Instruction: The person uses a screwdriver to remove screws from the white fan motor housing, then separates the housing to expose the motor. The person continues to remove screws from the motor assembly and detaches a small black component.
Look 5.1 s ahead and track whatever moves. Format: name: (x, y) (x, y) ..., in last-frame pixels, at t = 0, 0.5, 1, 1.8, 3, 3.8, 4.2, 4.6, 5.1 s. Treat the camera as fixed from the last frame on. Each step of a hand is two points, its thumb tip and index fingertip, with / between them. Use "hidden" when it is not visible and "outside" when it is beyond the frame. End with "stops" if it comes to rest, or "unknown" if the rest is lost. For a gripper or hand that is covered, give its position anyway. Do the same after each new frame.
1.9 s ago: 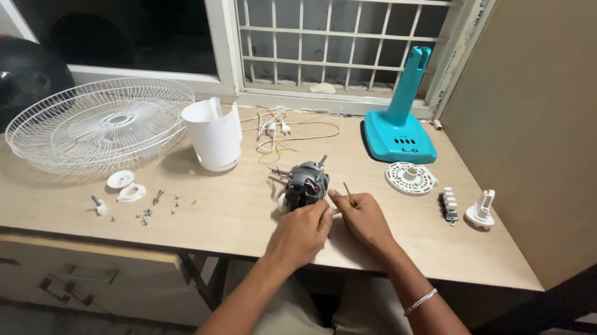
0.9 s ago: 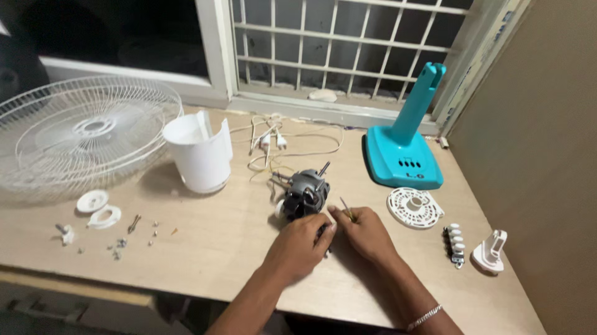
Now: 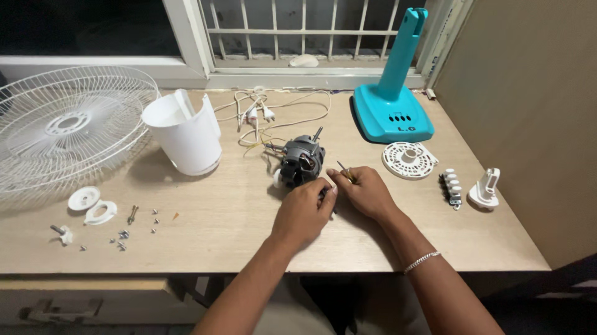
yellow-handled screwdriver: (350, 176) (356, 188) (361, 215) (377, 238) (386, 270) outside stops
black gearbox cover with white pin: (328, 194) (327, 181) (328, 197) (332, 203) (332, 207) (336, 201) (340, 202) (338, 212) (337, 219)
left hand: (336, 191)/(328, 195) (335, 182)/(328, 185) (338, 198)/(332, 201) (341, 203)/(335, 202) (321, 215)/(321, 217) (334, 215)/(330, 208) (333, 223)/(327, 219) (318, 212)/(336, 194) (333, 207)/(328, 203)
right hand: (331, 173)/(346, 194) (330, 161)/(347, 181) (331, 173)/(349, 194) (342, 184)/(353, 203) (351, 208)/(361, 205) (337, 213)/(342, 194) (341, 209)/(337, 195) (347, 206)/(332, 197) (353, 205)/(337, 212)

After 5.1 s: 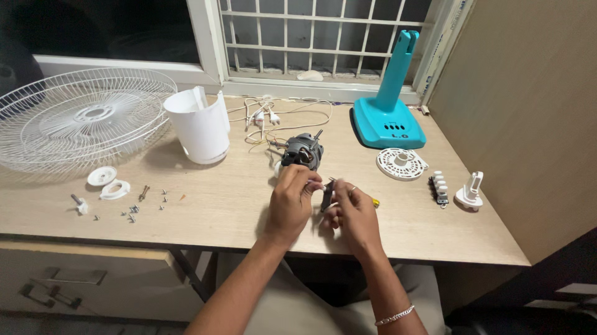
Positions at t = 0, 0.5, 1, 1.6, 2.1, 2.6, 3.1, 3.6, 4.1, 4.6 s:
black gearbox cover with white pin: (326, 195) (328, 198) (335, 203) (337, 209) (341, 207) (337, 207) (305, 186) (320, 196) stops
left hand: (322, 182)/(318, 179) (326, 187)/(321, 184) (334, 192)/(329, 188) (330, 189)/(316, 203) (337, 191)/(319, 198) (329, 182)/(318, 201) (324, 182)/(310, 188) (331, 202)/(323, 186) (332, 196)/(319, 190) (323, 195)/(311, 204)
right hand: (341, 183)/(327, 192) (341, 179)/(334, 202) (345, 178)/(340, 210) (348, 182)/(344, 214) (350, 183)/(344, 212) (348, 184)/(340, 213) (345, 184)/(338, 191) (337, 186)/(338, 192) (335, 184)/(328, 203) (332, 184)/(335, 211)

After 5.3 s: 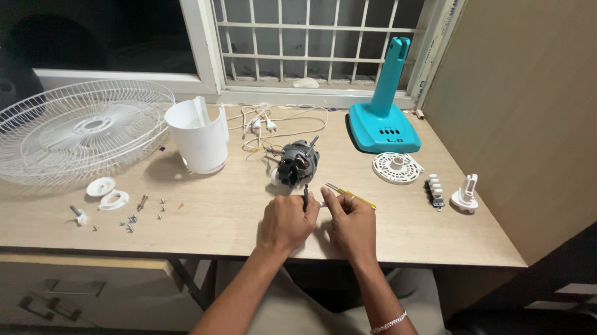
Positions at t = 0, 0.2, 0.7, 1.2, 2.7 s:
right hand: (325, 193)/(327, 212) (325, 193)/(327, 210) (333, 189)/(338, 223) (331, 193)/(335, 220) (331, 195)/(333, 225)

